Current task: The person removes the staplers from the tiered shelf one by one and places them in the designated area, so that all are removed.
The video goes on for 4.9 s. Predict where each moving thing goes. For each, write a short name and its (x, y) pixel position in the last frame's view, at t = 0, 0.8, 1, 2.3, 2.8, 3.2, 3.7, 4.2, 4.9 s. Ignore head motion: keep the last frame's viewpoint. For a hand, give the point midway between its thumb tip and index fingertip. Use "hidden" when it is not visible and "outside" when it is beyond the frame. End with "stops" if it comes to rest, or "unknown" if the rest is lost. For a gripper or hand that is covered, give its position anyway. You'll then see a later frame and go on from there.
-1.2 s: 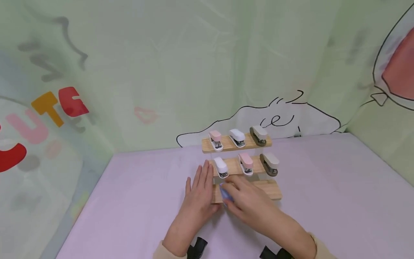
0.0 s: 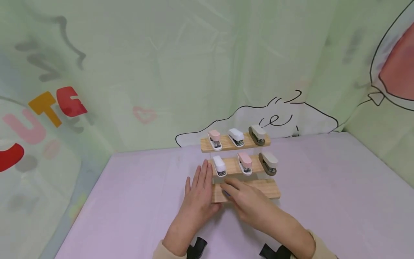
blue mini stapler: (227, 192) (232, 190) (234, 188) (276, 166) (295, 160) (296, 158) (290, 161) (287, 162) (282, 167)
right hand: (234, 190) (239, 188) (243, 185) (281, 164) (299, 156) (301, 155) (296, 157) (293, 160) (286, 164)

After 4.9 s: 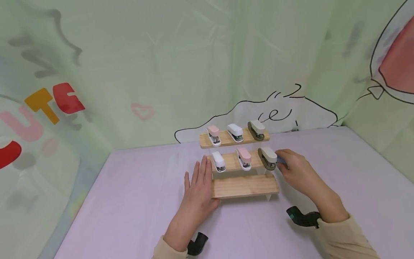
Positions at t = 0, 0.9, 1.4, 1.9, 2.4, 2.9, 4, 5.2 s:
blue mini stapler: (281, 162) (278, 168) stops
gray and olive mini stapler: (267, 158) (267, 158) (267, 158) (266, 158) (267, 157) (266, 157) (283, 151) (297, 150)
right hand: (285, 159) (283, 166) (286, 152) (273, 152) (270, 154) (269, 154) (285, 147) (303, 146)

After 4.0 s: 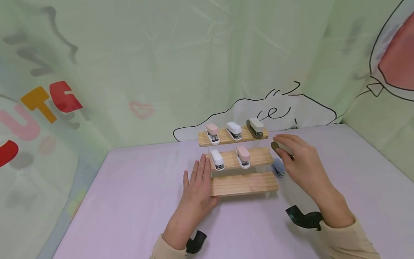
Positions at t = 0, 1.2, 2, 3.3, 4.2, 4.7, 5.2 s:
gray and olive mini stapler: (281, 149) (296, 147) (296, 155) (300, 161) (302, 165) stops
right hand: (284, 145) (301, 144) (305, 152) (306, 155) (278, 147) (259, 154) (247, 158)

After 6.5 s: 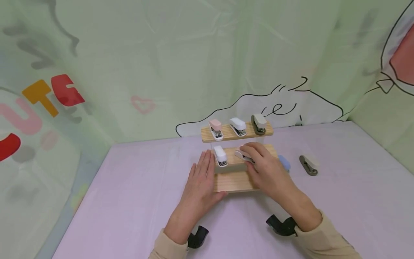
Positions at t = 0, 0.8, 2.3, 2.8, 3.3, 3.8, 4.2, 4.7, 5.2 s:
pink mini stapler: (245, 156) (248, 155) (271, 152) (275, 151) (276, 152) (280, 151) (288, 150) (302, 149) (318, 149)
right hand: (253, 155) (255, 155) (275, 149) (279, 148) (280, 148) (284, 148) (290, 146) (303, 145) (320, 147)

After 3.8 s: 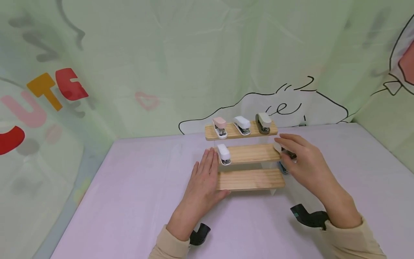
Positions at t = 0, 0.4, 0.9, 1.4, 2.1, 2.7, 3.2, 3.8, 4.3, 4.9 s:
pink mini stapler: (285, 151) (294, 150) (308, 149) (325, 150) (338, 157) (332, 163) stops
right hand: (288, 147) (295, 146) (308, 146) (325, 148) (337, 156) (336, 160) (344, 147) (312, 140) (270, 149) (227, 157)

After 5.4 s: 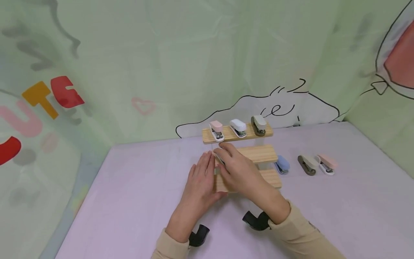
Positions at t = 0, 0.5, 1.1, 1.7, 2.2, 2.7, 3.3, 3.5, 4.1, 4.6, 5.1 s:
white mini stapler: (220, 159) (221, 159) (232, 158) (246, 158) (264, 158) (283, 165) (299, 175) (299, 180) (291, 190) (292, 192) (292, 193)
right hand: (226, 159) (227, 157) (236, 157) (250, 156) (266, 157) (284, 162) (299, 171) (299, 176) (294, 187) (293, 192) (295, 176)

